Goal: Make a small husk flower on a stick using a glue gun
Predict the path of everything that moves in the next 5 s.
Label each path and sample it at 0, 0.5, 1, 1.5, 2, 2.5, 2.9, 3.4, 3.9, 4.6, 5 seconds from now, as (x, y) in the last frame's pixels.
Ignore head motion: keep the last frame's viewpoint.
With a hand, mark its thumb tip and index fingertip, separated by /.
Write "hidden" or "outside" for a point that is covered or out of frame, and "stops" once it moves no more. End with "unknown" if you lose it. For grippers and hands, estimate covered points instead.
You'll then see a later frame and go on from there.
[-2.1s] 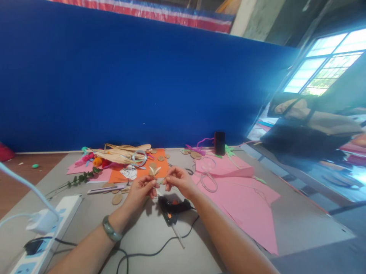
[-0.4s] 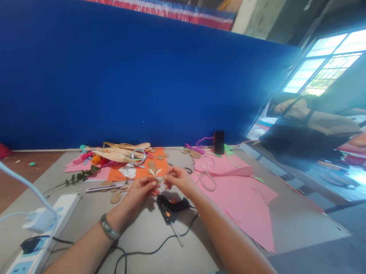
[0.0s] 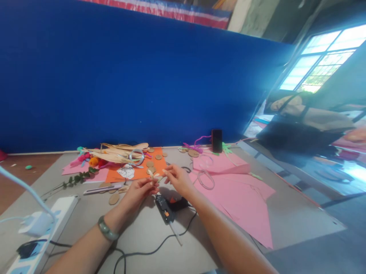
small husk flower on a stick: (153, 177) (153, 176) (158, 181) stops
right hand: (165, 171)/(165, 171) (164, 175)/(164, 177) (164, 177)/(164, 179) (164, 178)/(164, 180) (163, 182)/(163, 183) (163, 179)/(167, 179) (157, 182)/(157, 182) (157, 182)/(156, 182) (162, 179)/(159, 178) (160, 182)/(158, 170) (160, 181)/(159, 168)

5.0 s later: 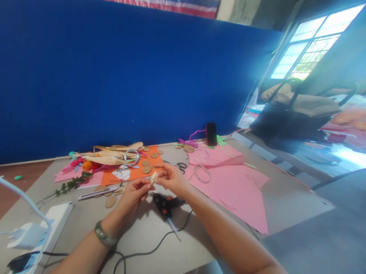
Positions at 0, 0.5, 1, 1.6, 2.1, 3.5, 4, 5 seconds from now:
small husk flower on a stick: (153, 180) (151, 178) (151, 177) (152, 177) (152, 177) (151, 177) (151, 177) (141, 170)
left hand: (152, 184)/(151, 185) (151, 181)/(150, 183) (151, 182)/(150, 182) (151, 183)/(150, 182) (150, 183)/(150, 183) (150, 181)/(150, 181) (150, 182)/(149, 182) (140, 175)/(141, 174)
right hand: (154, 180)/(153, 167) (153, 177)/(153, 168) (153, 176)/(154, 168) (154, 176)/(154, 167) (153, 176)/(153, 169) (153, 174)/(154, 178) (153, 174)/(154, 178) (176, 204)/(170, 199)

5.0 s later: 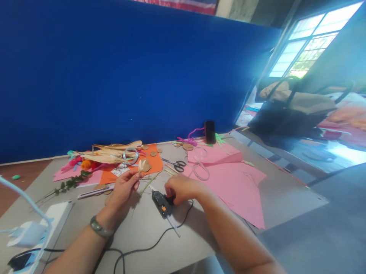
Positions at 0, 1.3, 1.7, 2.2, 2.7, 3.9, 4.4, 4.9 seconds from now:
small husk flower on a stick: (141, 168) (138, 166) (144, 177) (151, 190) (150, 183) (149, 181) stops
black hot glue gun: (163, 204) (153, 171) (158, 174) (161, 185) (159, 183) (159, 180) (157, 180) (155, 180)
left hand: (140, 173)/(140, 173) (137, 170)/(137, 173) (144, 177)/(143, 181) (152, 188)/(150, 194) (151, 184)/(149, 191) (149, 182)/(147, 188) stops
right hand: (176, 201)/(170, 197) (151, 178)/(160, 188) (158, 181)/(163, 183) (162, 193)/(164, 193) (160, 191)/(162, 190) (159, 187)/(164, 190) stops

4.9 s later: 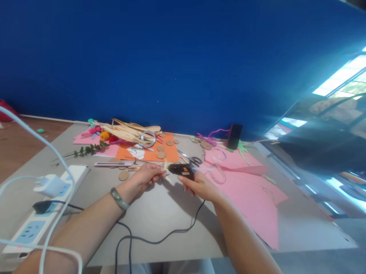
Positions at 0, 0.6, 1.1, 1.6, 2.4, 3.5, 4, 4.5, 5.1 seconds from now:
small husk flower on a stick: (166, 167) (167, 167) (166, 168) (166, 167) (167, 167) (167, 167) (166, 165) (170, 158) (169, 156)
black hot glue gun: (181, 170) (181, 171) (181, 170) (181, 170) (181, 171) (182, 171) (185, 170) (178, 184) (178, 186)
left hand: (167, 169)/(165, 174) (167, 169)/(164, 173) (167, 169)/(164, 173) (168, 168)/(165, 172) (167, 168)/(165, 172) (167, 168)/(165, 171) (167, 165)/(164, 169) (169, 161)/(167, 163) (167, 161)/(166, 161)
right hand: (179, 176)/(185, 183) (178, 176)/(184, 183) (177, 177)/(185, 186) (177, 176)/(184, 183) (178, 176)/(182, 181) (179, 176)/(180, 179) (181, 177)/(181, 176) (183, 188)/(178, 177) (174, 160)/(169, 162)

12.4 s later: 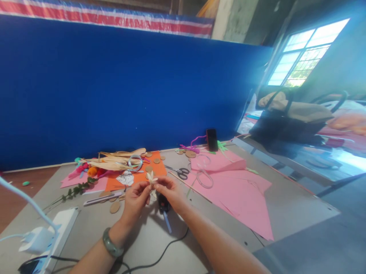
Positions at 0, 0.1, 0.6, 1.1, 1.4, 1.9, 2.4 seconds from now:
small husk flower on a stick: (152, 180) (151, 180) (145, 176) (142, 174) (141, 174) (141, 175) (149, 179)
black hot glue gun: (164, 202) (164, 202) (164, 202) (164, 202) (162, 201) (170, 191) (171, 194)
left hand: (152, 186)/(151, 186) (151, 184)/(150, 184) (147, 181)/(144, 181) (144, 179)/(140, 179) (143, 178)/(140, 179) (142, 179)/(140, 180) (151, 184)/(147, 185)
right hand: (155, 184)/(154, 180) (158, 181)/(157, 176) (162, 184)/(161, 183) (178, 166)/(177, 165) (174, 203)/(169, 199) (183, 200)/(175, 191) (184, 203)/(176, 195)

